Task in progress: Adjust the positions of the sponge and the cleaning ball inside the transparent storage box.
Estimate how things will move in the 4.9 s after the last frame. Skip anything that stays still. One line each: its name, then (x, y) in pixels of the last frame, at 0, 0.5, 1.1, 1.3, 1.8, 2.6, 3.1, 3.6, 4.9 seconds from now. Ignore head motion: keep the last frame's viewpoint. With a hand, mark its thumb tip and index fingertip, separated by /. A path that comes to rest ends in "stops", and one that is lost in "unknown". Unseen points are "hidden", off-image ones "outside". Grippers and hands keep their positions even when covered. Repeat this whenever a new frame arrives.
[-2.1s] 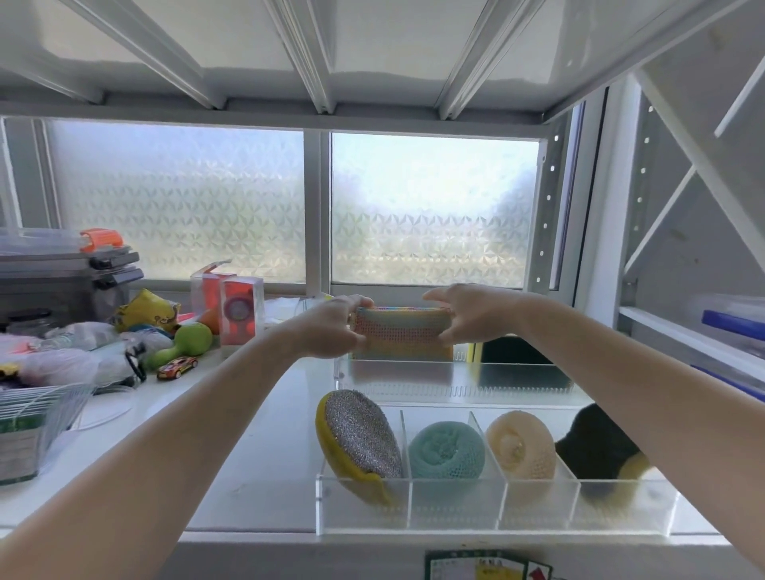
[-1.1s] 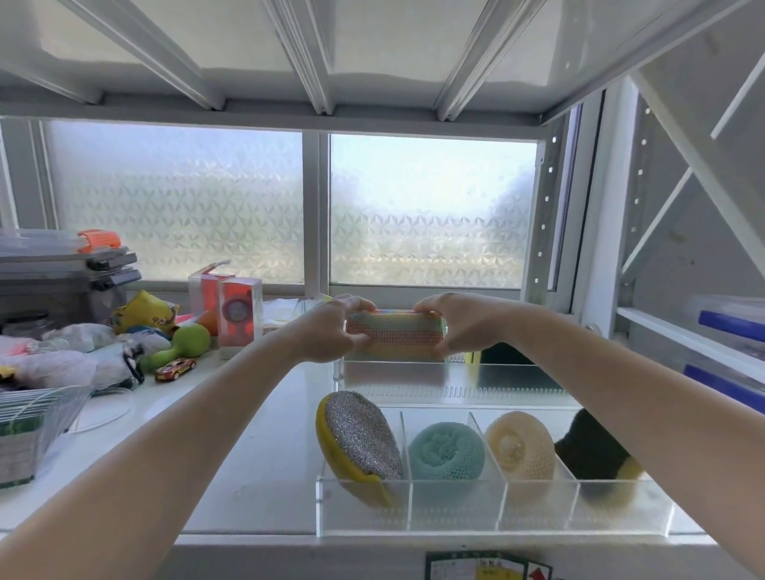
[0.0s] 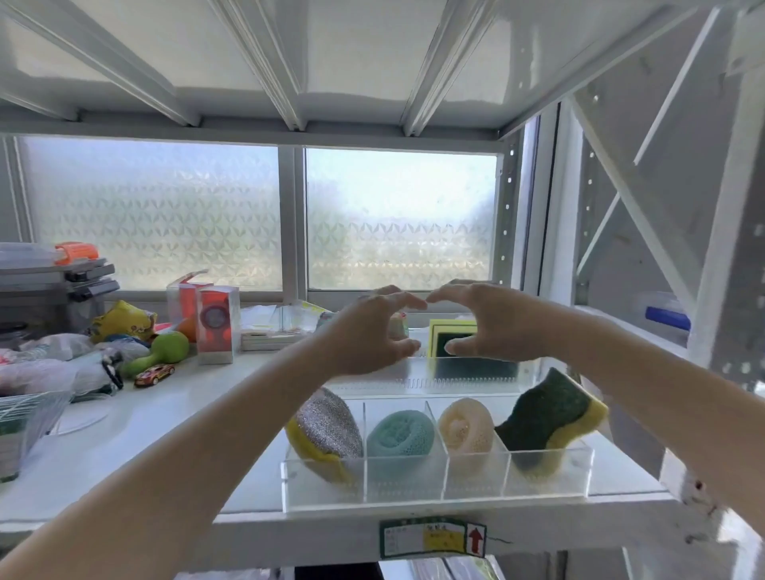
beige cleaning ball: (466, 432) (466, 432) (473, 434) (474, 436) (476, 439) (474, 451) stops
wavy green and yellow sponge: (550, 421) (539, 422) (531, 423) (534, 424) (546, 429) (530, 453) stops
left hand: (424, 340)/(432, 301) (520, 436)/(508, 394) (507, 448)/(489, 391) (509, 450)/(492, 400) (509, 443)/(494, 405) (389, 429)/(386, 373) (323, 454)/(334, 380) (357, 415)/(354, 371) (389, 431)/(390, 380)
right hand: (435, 346)/(420, 291) (536, 410)/(525, 364) (516, 405)/(520, 367) (518, 407)/(522, 378) (535, 413)/(522, 379) (399, 447)/(384, 397) (393, 455)/(379, 409) (395, 455)/(383, 421) (392, 453)/(380, 420)

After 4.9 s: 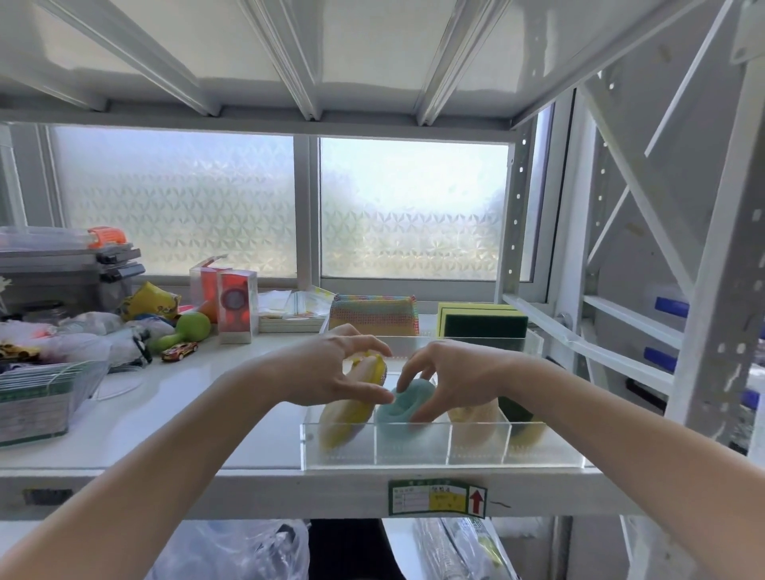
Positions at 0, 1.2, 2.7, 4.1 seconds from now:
left hand: (398, 399)/(399, 355) (406, 403)/(406, 359) (422, 405)/(416, 368) (487, 343)/(473, 312)
right hand: (401, 421)/(390, 393) (426, 417)/(406, 396) (408, 415)/(394, 392) (522, 340)/(524, 300)

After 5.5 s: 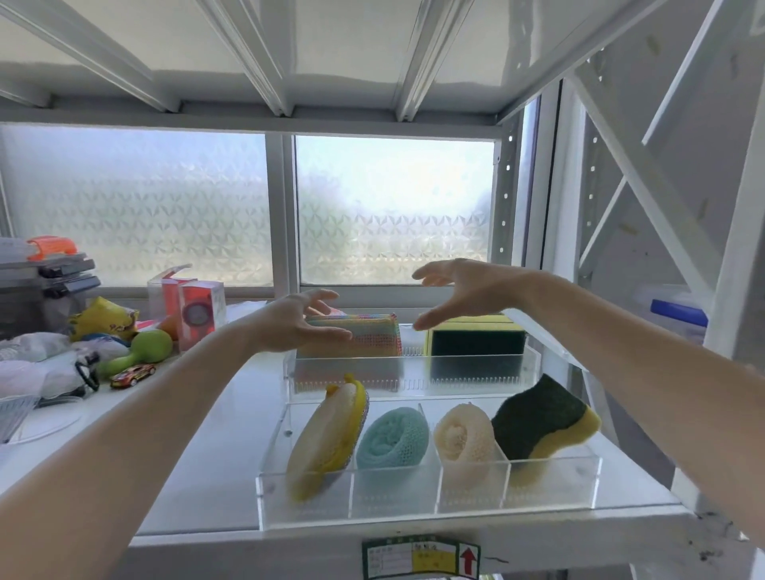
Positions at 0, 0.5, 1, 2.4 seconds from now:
left hand: (357, 338)/(343, 298) (330, 345)/(327, 319) (332, 341)/(328, 313) (325, 347)/(321, 322)
right hand: (412, 324)/(408, 275) (373, 346)/(380, 318) (452, 344)/(437, 312) (394, 339)/(388, 333)

